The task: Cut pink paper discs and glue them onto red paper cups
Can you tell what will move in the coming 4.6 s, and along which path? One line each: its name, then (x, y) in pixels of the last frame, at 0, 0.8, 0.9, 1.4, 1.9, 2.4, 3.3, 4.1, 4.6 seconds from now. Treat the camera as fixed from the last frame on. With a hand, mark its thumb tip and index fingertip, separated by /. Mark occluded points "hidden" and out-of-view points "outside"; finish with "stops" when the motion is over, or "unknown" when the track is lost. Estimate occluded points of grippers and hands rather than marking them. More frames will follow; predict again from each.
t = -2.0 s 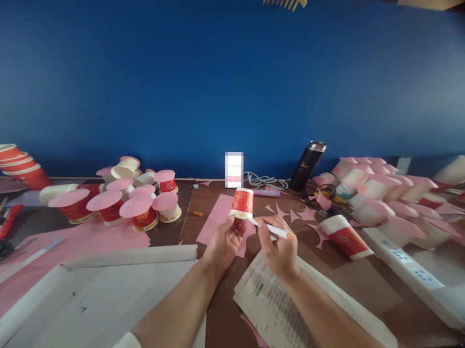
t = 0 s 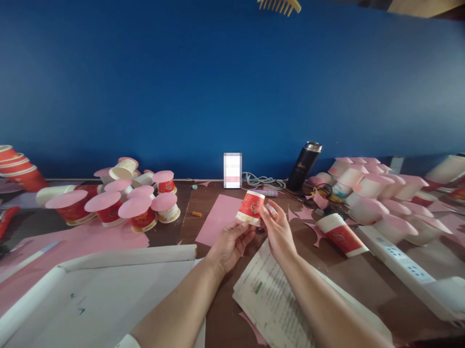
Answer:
red paper cup: (251, 208) (240, 204) (240, 203) (240, 204) (241, 204) (242, 204) stops
white and orange marker pen: (271, 209) (266, 223) (265, 222) (269, 223) (271, 221) (270, 227) (263, 230) (266, 227) (266, 226)
left hand: (247, 223)/(248, 220) (240, 219)/(239, 218) (239, 218)/(239, 218) (238, 218)/(239, 217) (238, 218)/(239, 218) (245, 220)/(248, 223) (244, 226)/(248, 230) (245, 228)/(246, 238) (245, 228)/(247, 236)
right hand: (264, 207)/(269, 200) (254, 222)/(250, 216) (255, 222)/(251, 216) (257, 221)/(253, 216) (260, 220)/(256, 216) (256, 223)/(252, 217) (251, 227)/(245, 221) (253, 225)/(246, 221) (253, 224)/(248, 219)

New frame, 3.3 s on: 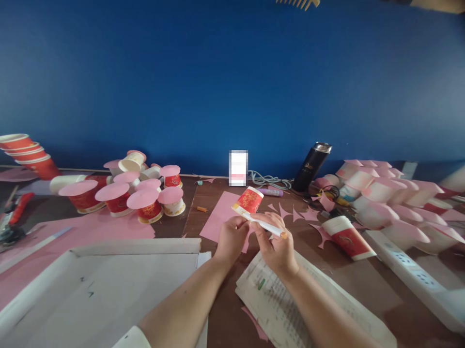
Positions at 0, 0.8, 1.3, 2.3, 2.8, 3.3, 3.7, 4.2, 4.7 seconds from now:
red paper cup: (248, 203) (250, 204) (250, 204) (249, 197) (260, 202) (262, 201) (262, 202) (248, 221) (251, 225)
white and orange marker pen: (270, 227) (272, 224) (272, 223) (278, 216) (280, 213) (280, 214) (278, 211) (273, 213) (283, 215)
left hand: (250, 223)/(252, 228) (250, 225)/(250, 235) (250, 225)/(252, 233) (249, 215)/(251, 213) (255, 218)/(256, 218) (252, 216)/(253, 216) (214, 203)/(216, 201) (202, 211)/(206, 207) (203, 209)/(205, 210)
right hand: (257, 224)/(251, 217) (259, 222)/(252, 218) (259, 221)/(254, 216) (267, 206)/(265, 204) (270, 208)/(264, 200) (269, 208)/(269, 197) (263, 209)/(269, 199) (257, 217)/(264, 201) (270, 211)/(272, 200)

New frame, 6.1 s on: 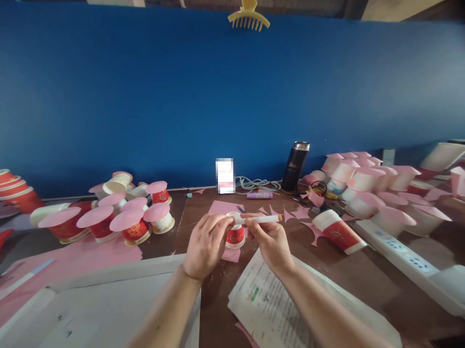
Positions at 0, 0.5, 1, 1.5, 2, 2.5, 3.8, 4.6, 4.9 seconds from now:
red paper cup: (235, 232) (234, 229) (228, 222) (191, 213) (186, 213) (186, 213) (186, 213) (186, 213) hidden
white and orange marker pen: (263, 219) (270, 206) (283, 218) stops
pink paper sheet: (222, 209) (222, 209) (222, 209) (222, 209) (222, 209) (220, 230) (242, 219) (220, 206) (190, 204)
black-handled scissors: (251, 221) (251, 221) (251, 221) (252, 224) (244, 216) (246, 212) (277, 209) (267, 216) (233, 242)
left hand: (229, 229)/(236, 220) (239, 232)/(224, 201) (232, 226)/(216, 203) (198, 214)/(175, 197) (212, 234)/(203, 233) (213, 232)/(207, 230) (214, 212)/(219, 209) (210, 211)/(213, 206) (187, 205)/(186, 197)
right hand: (247, 219)/(240, 217) (281, 204)/(274, 207) (254, 224)/(254, 218) (256, 228)/(257, 225) (254, 217)/(253, 217) (260, 213)/(254, 208) (259, 211)/(260, 208) (258, 208)/(257, 204) (226, 236)/(227, 238)

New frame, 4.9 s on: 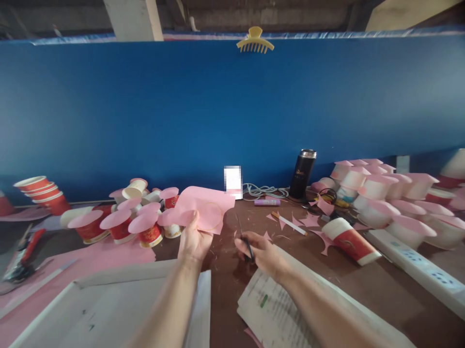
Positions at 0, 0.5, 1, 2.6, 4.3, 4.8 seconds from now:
pink paper sheet: (205, 208) (210, 214) (207, 214) (214, 215) stops
left hand: (198, 210)/(198, 202) (205, 212)/(206, 205) (202, 211)/(203, 205) (212, 214)/(216, 210) (207, 211)/(209, 205) (205, 210)/(210, 207)
right hand: (236, 240)/(236, 242) (229, 247)/(231, 245) (229, 248)/(230, 247) (233, 241)/(234, 244) stops

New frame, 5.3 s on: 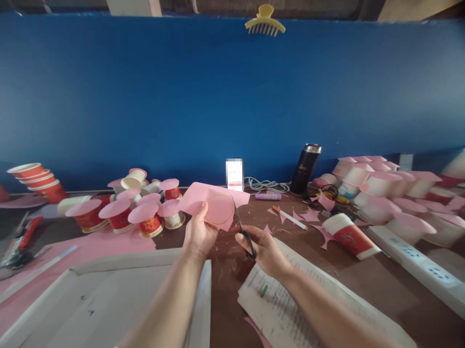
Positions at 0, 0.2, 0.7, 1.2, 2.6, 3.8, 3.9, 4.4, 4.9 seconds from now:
black-handled scissors: (243, 231) (242, 231) (243, 233) (243, 234) (243, 231) (245, 235) (246, 235) (248, 237) (250, 238)
right hand: (237, 235)/(232, 236) (237, 235)/(231, 235) (236, 236)/(231, 235) (236, 239)/(231, 238) (238, 236)/(237, 241) (238, 239)/(242, 247) (238, 239)/(237, 243) (239, 241)/(236, 240) (241, 243)/(236, 239)

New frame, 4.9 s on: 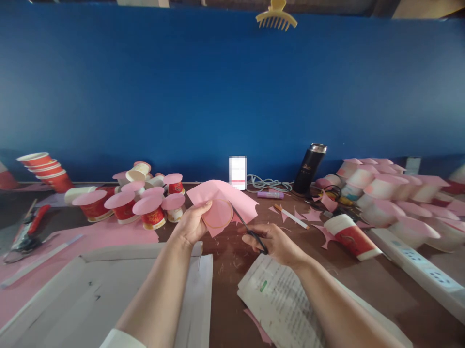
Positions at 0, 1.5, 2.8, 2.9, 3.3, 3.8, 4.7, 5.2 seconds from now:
pink paper sheet: (221, 204) (221, 203) (239, 197) (239, 197) (235, 199) (232, 202) (239, 199) (237, 199)
black-handled scissors: (252, 234) (250, 231) (246, 229) stops
left hand: (212, 201)/(216, 196) (211, 200)/(215, 194) (227, 203)/(231, 202) stops
right hand: (244, 238)/(238, 234) (243, 237)/(240, 239) (236, 232)/(233, 231) (236, 231)/(233, 231) (240, 230)/(234, 226) (238, 229)/(235, 214) (237, 231)/(234, 230) (240, 231)/(242, 238)

